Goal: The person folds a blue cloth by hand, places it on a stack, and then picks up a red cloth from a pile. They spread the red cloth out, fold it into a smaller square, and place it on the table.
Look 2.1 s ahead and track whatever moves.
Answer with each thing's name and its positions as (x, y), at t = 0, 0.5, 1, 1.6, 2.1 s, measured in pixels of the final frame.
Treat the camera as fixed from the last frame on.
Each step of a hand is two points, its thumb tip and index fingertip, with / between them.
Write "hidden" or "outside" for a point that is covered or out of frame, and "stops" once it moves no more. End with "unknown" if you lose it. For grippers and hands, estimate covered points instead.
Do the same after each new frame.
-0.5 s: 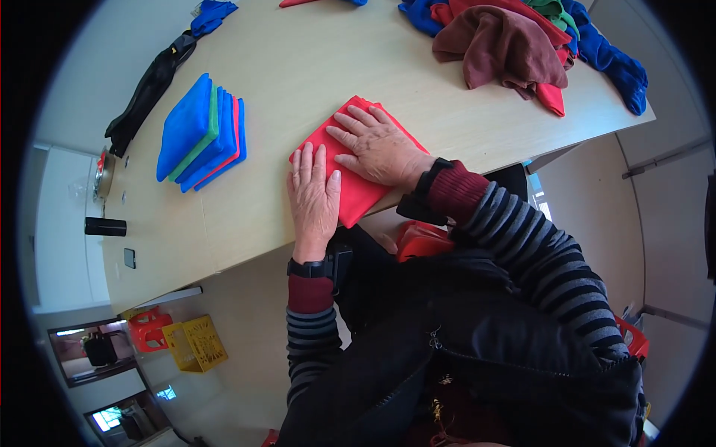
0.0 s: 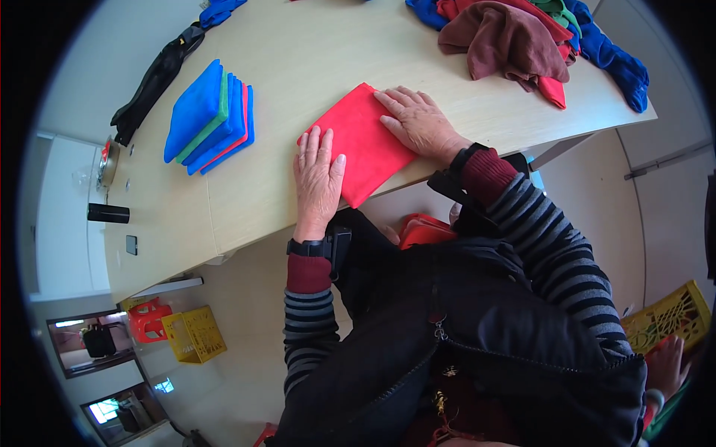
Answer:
left hand: (343, 158)/(326, 130) (356, 164)/(339, 135) (344, 164)/(331, 138) unknown
right hand: (383, 119)/(382, 92) (355, 145)/(351, 115) (351, 145)/(349, 118) (354, 147)/(352, 120) (357, 145)/(356, 113)

